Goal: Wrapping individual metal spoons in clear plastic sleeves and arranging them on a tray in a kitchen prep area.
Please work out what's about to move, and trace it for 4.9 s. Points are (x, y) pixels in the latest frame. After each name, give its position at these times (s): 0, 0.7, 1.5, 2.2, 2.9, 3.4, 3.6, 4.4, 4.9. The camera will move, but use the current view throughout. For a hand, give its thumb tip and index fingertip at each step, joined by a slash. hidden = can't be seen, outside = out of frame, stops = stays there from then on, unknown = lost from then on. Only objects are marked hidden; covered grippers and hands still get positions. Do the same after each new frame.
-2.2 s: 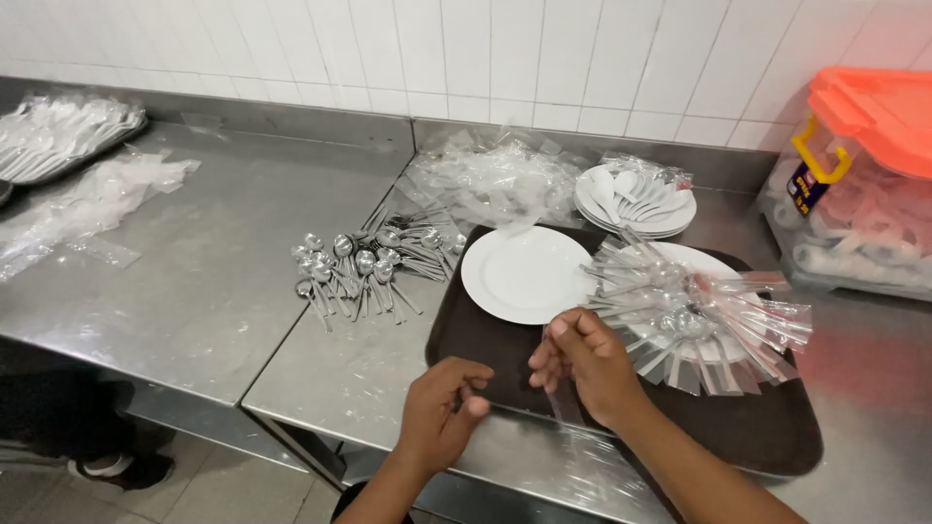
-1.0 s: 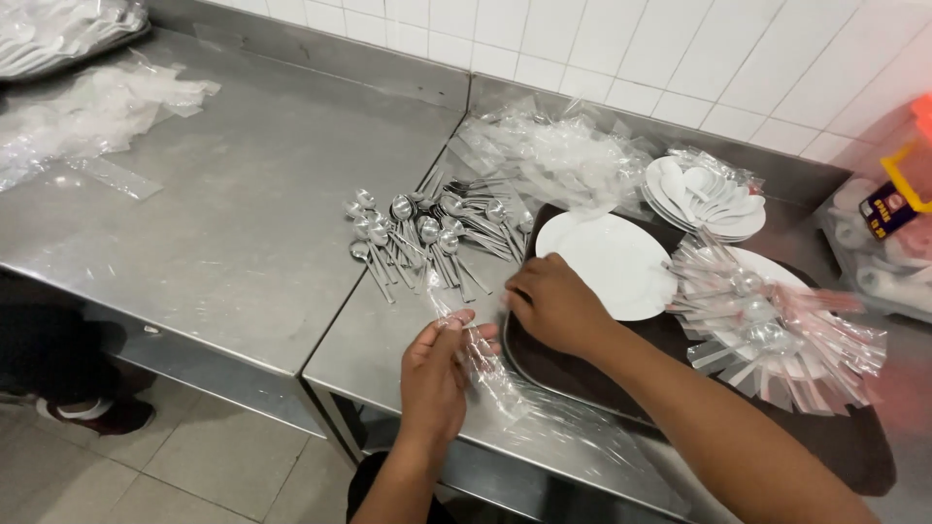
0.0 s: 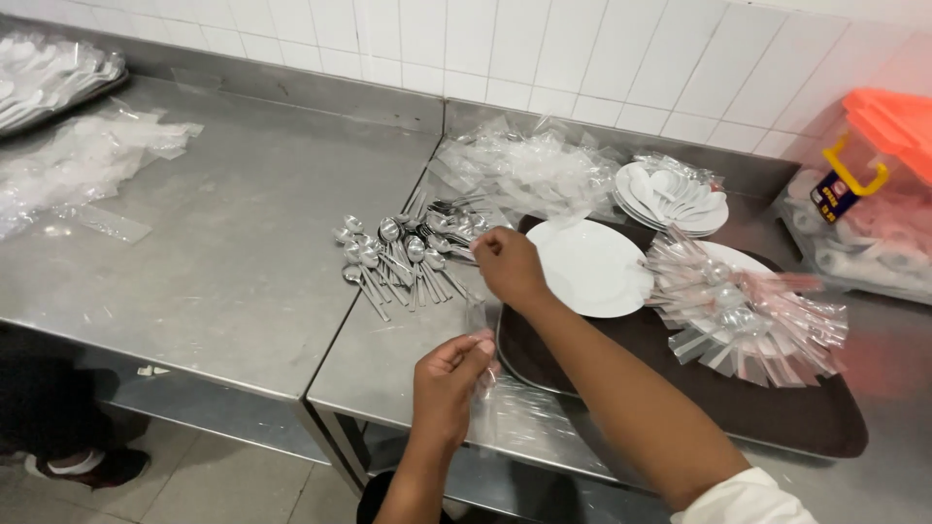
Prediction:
clear plastic sleeve: (484, 371) (576, 379) (577, 389) (605, 408) (593, 415) (585, 402) (589, 396) (691, 485) (712, 508)
small metal spoon: (469, 249) (648, 328) (666, 318) (624, 375) (602, 391) (585, 386) (591, 374) (689, 500) outside
left hand: (489, 346)/(491, 334) (585, 372)/(569, 355) (590, 387)/(597, 381) (621, 379)/(633, 383) (602, 369)/(621, 379) (575, 362)/(588, 335) (583, 347)/(595, 327) (750, 416)/(751, 411) (761, 405)/(758, 393)
right hand: (478, 245)/(473, 253) (654, 336)/(647, 281) (694, 302)/(707, 296) (643, 328)/(642, 315) (624, 353)/(615, 332) (593, 380)/(598, 324) (584, 391)/(578, 336) (705, 510)/(636, 464) outside/(632, 483)

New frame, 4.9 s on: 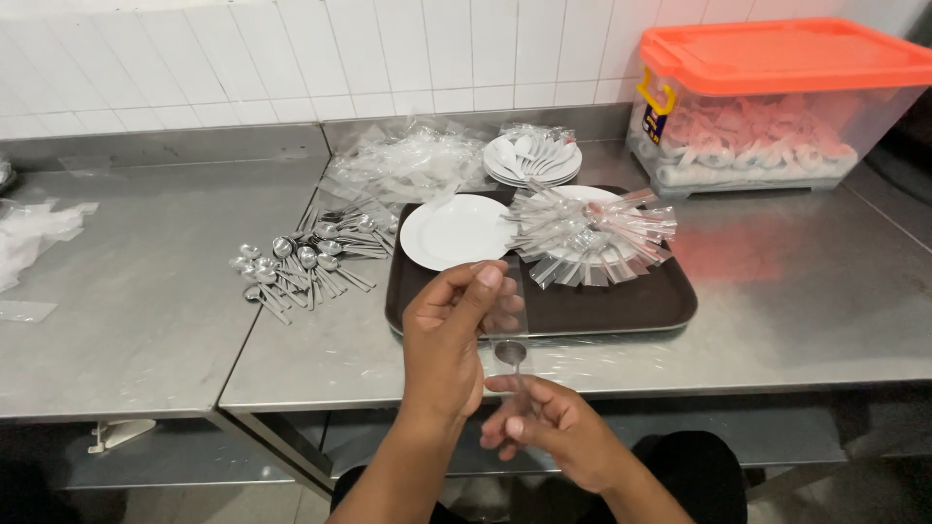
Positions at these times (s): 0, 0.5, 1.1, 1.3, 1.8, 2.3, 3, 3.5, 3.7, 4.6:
clear plastic sleeve: (514, 371) (515, 350) (500, 342) (498, 344) (491, 383) (504, 388) (518, 361) (512, 363) stops
small metal spoon: (518, 384) (519, 359) (506, 363) (504, 362) (499, 401) (508, 393) (520, 361) (517, 364) stops
left hand: (491, 273)/(502, 268) (482, 321)/(468, 286) (515, 369)/(523, 359) (512, 369)/(518, 357) (473, 318)/(483, 307) (492, 327)/(501, 313) (520, 382)/(537, 365) (491, 357)/(490, 349) (498, 358)/(498, 361) (509, 371)/(502, 373)
right hand: (509, 422)/(487, 383) (536, 396)/(524, 392) (524, 414)/(528, 428) (526, 413)/(530, 424) (518, 439)/(518, 452) (522, 425)/(521, 435) (537, 415)/(523, 402) (534, 415)/(522, 402) stops

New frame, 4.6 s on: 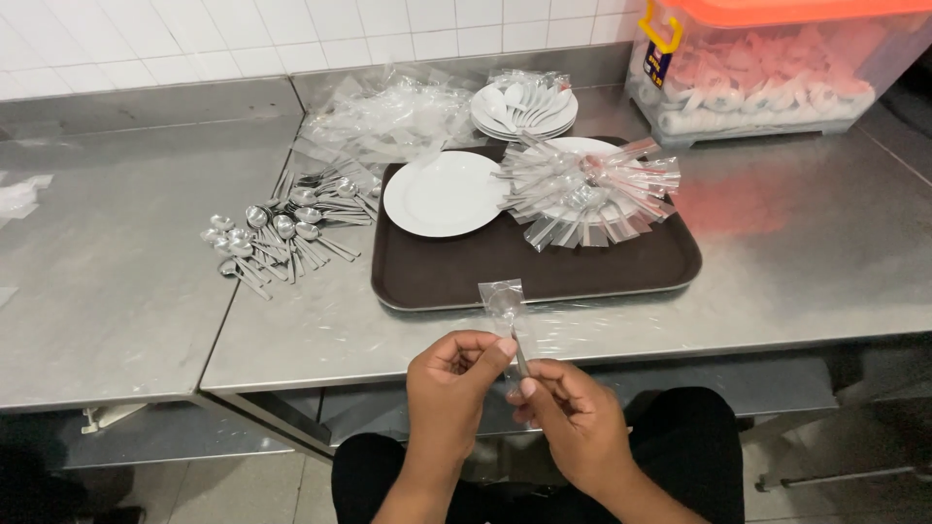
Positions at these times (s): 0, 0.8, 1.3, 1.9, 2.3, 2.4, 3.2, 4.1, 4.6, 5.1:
clear plastic sleeve: (511, 338) (516, 341) (524, 344) (531, 360) (622, 194) (613, 166) hidden hidden hidden hidden
small metal spoon: (515, 341) (517, 344) (525, 341) (532, 355) (619, 193) (610, 164) hidden hidden hidden hidden
small metal spoon: hidden hidden hidden hidden hidden hidden hidden hidden (312, 229) (481, 228)
left hand: (509, 344)/(501, 346) (508, 346)/(479, 330) (521, 352)/(493, 332) (508, 371)/(492, 345) (360, 278)/(339, 260) (367, 282)/(346, 267) (349, 279)/(339, 278) (335, 245)/(326, 244) (324, 236)/(323, 251) (450, 224)/(457, 224)
right hand: (529, 386)/(519, 372) (529, 386)/(517, 374) (527, 348)/(519, 355) (544, 358)/(539, 370) (631, 191)/(640, 210) (627, 168)/(629, 187) (610, 183)/(585, 160) (441, 288)/(454, 296) (446, 268)/(441, 262) (481, 216)/(475, 237)

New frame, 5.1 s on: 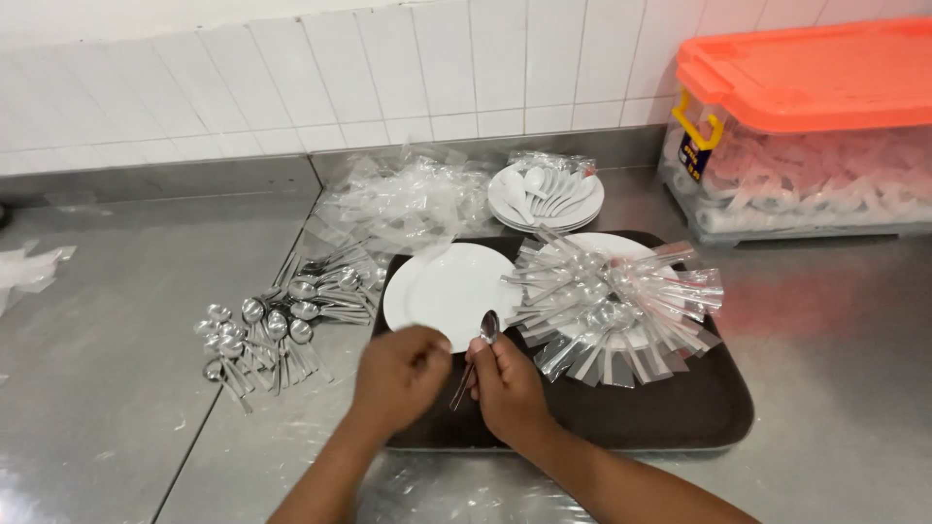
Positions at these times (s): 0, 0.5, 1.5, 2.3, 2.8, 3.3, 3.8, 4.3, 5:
small metal spoon: (476, 357) (471, 370) (514, 330) (568, 306) (568, 309) (559, 310) (549, 309) (542, 311) (513, 345)
clear plastic sleeve: hidden (427, 241) (477, 294) (456, 324) (456, 311) hidden hidden hidden hidden
clear plastic sleeve: hidden hidden hidden hidden hidden hidden hidden (345, 223) (505, 288)
left hand: (439, 354)/(449, 351) (428, 216)/(426, 215) (449, 292)/(442, 277) (433, 327)/(414, 325) (425, 318)/(426, 319) (352, 189)/(350, 189) (326, 183)/(341, 208) (331, 215)/(337, 211) (503, 278)/(519, 274)
right hand: (476, 343)/(469, 365) (474, 375)/(461, 364) (538, 321)/(511, 291) (572, 276)/(572, 266) (581, 285)/(575, 265) (571, 286)/(565, 264) (578, 307)/(555, 271) (567, 311)/(547, 278) (511, 318)/(504, 323)

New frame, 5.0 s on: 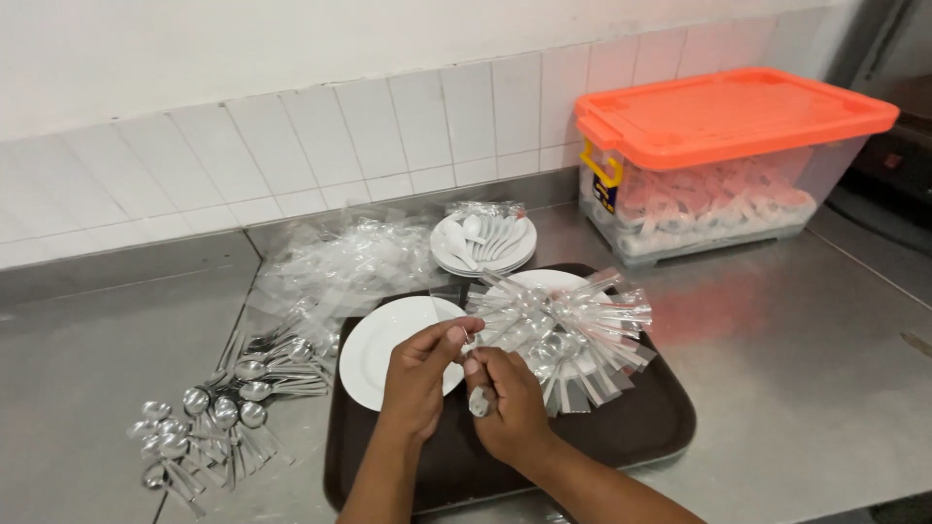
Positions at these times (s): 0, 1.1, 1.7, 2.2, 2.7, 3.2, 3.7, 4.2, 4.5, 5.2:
small metal spoon: (479, 393) (468, 391) (528, 326) (513, 324) (495, 344) (476, 368) (469, 394) (441, 380) (420, 391) (421, 406)
clear plastic sleeve: (463, 339) (428, 443) (457, 440) (462, 452) (467, 448) (452, 452) (457, 445) (446, 429) (431, 420) (421, 407)
left hand: (460, 330)/(475, 323) (438, 361)/(434, 353) (466, 368)/(461, 360) (485, 388)/(482, 377) (487, 385)/(482, 373) (485, 379)/(480, 370) (486, 379)/(479, 362) (437, 358)/(431, 334) (397, 344)/(410, 348) (377, 344)/(392, 344)
right hand: (474, 367)/(467, 373) (444, 404)/(445, 381) (531, 298)/(533, 285) (533, 306)/(548, 298) (499, 323)/(513, 300) (479, 341)/(489, 325) (468, 354)/(462, 340) (445, 376)/(421, 379) (428, 417)/(417, 421) (422, 437)/(408, 438)

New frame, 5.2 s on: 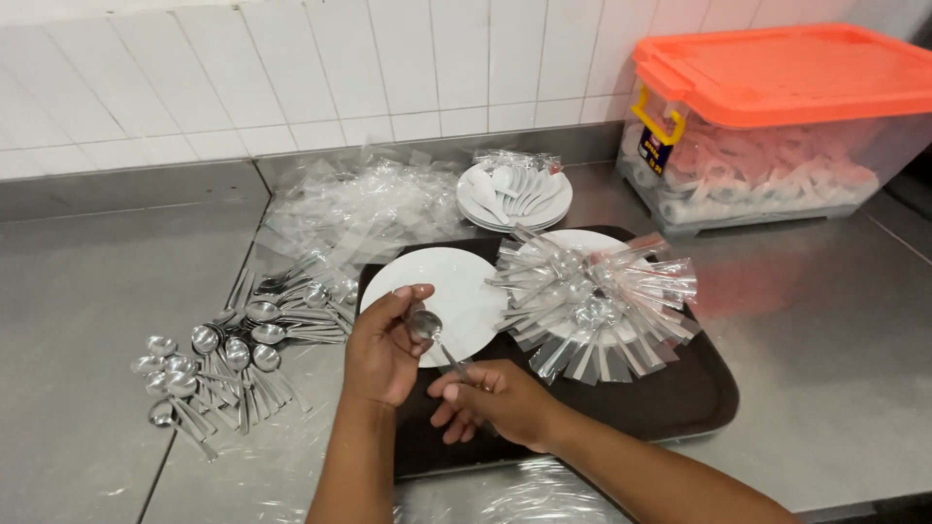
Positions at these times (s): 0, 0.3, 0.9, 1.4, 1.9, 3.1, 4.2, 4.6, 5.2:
small metal spoon: (449, 360) (460, 372) (458, 380) (472, 358) (464, 363) (437, 359) (466, 322) stops
clear plastic sleeve: (449, 361) (456, 358) (446, 357) (468, 346) (463, 355) (436, 352) (469, 325) stops
left hand: (406, 291)/(422, 293) (429, 293)/(447, 303) (408, 282)/(425, 275) (446, 319)/(441, 263) (453, 304)/(469, 311) (423, 296)/(417, 286) (450, 322)/(466, 304) (444, 319)/(464, 304) (471, 320)/(468, 298)
right hand: (448, 392)/(431, 392) (445, 400)/(432, 363) (448, 392)/(438, 392) (459, 363)/(458, 369) (452, 371)/(455, 377) (449, 389)/(455, 392) (474, 351)/(473, 362) stops

